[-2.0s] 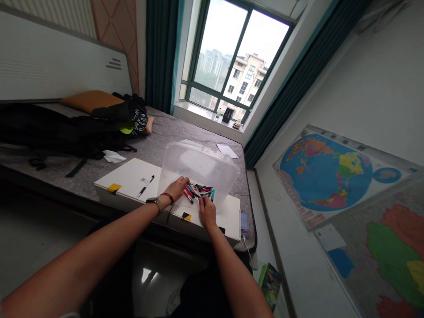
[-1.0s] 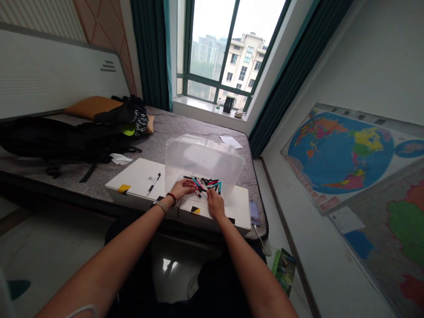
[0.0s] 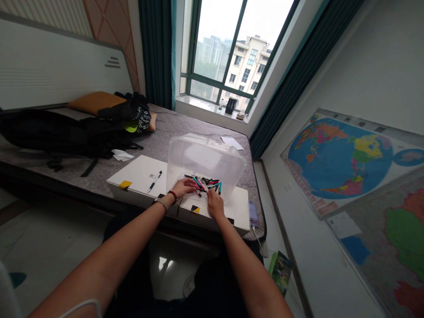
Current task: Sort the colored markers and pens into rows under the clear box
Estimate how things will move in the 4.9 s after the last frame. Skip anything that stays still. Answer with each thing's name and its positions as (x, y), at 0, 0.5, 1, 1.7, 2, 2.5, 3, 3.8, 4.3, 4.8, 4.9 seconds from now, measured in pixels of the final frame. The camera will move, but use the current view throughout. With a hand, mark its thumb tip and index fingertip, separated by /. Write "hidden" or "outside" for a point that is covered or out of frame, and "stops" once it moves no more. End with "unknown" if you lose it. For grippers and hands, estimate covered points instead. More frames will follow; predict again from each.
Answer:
left hand: (198, 188)/(195, 184) (198, 188)/(196, 184) (202, 192)/(201, 189) (209, 190)/(205, 189) stops

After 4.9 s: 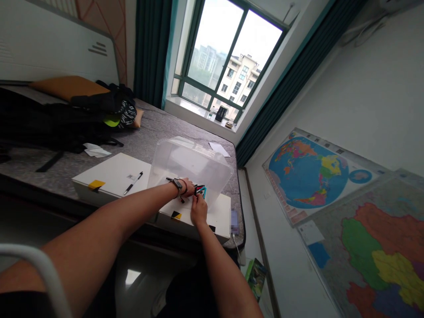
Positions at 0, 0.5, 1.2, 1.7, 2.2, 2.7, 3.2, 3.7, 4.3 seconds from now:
left hand: (191, 196)/(192, 194) (189, 189)/(192, 189) (194, 180)/(193, 183) (196, 179)/(195, 182) (196, 180)/(195, 182) (196, 182)/(195, 184) (196, 174)/(199, 175) (195, 181)/(194, 183) (196, 177)/(196, 176)

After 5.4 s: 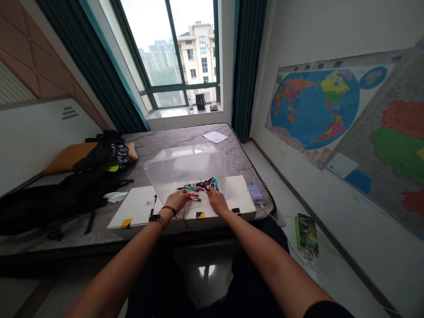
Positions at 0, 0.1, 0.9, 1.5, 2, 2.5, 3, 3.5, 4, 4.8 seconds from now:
left hand: (190, 198)/(190, 200) (191, 198)/(191, 200) (196, 191)/(196, 193) (185, 195)/(183, 200) (179, 197)/(178, 195) (183, 192)/(184, 191) (195, 199)/(197, 200) (191, 189)/(189, 189) (191, 193)/(191, 185) (194, 186)/(198, 185)

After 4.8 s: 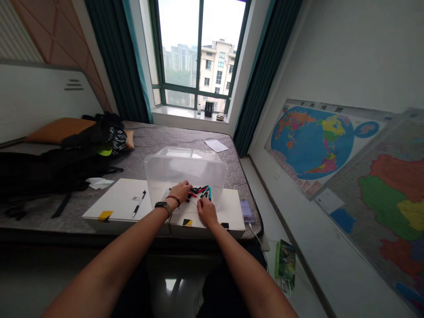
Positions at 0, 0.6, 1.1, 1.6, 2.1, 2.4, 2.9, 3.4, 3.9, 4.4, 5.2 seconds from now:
left hand: (188, 190)/(192, 190) (195, 191)/(197, 189) (187, 197)/(186, 194) (188, 202)/(187, 198) (188, 202)/(187, 200) (186, 201)/(185, 201) (187, 202)/(184, 201) (190, 205)/(190, 201) stops
right hand: (200, 202)/(198, 204) (200, 202)/(198, 204) (199, 202)/(197, 203) (201, 194)/(199, 194) (198, 196)/(199, 193) (196, 197)/(198, 194) (196, 197)/(198, 195) (198, 199)/(199, 198) (199, 199)/(199, 199) (195, 202)/(196, 202) (192, 199)/(191, 200)

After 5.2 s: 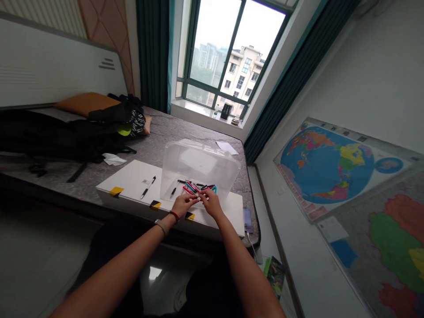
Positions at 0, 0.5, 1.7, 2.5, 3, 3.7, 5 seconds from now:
left hand: (198, 200)/(198, 197) (198, 200)/(198, 197) (197, 198)/(196, 195) (197, 198)/(196, 196) (196, 198)/(196, 195) (195, 197)/(196, 195) (193, 193)/(193, 192)
right hand: (201, 195)/(199, 195) (200, 194)/(197, 194) (201, 197)/(200, 197) (196, 194)/(196, 195) (196, 189)/(196, 190) (188, 184)/(185, 183) (203, 198)/(203, 197)

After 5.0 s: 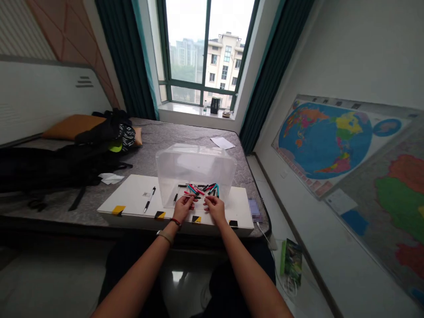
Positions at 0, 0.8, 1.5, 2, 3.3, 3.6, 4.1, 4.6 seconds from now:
right hand: (205, 199)/(206, 198) (204, 201)/(204, 200) (204, 200)/(204, 201) (203, 201)/(203, 205) (203, 202)/(202, 204) (204, 202)/(203, 206) (204, 202)/(204, 201) (205, 201)/(204, 203)

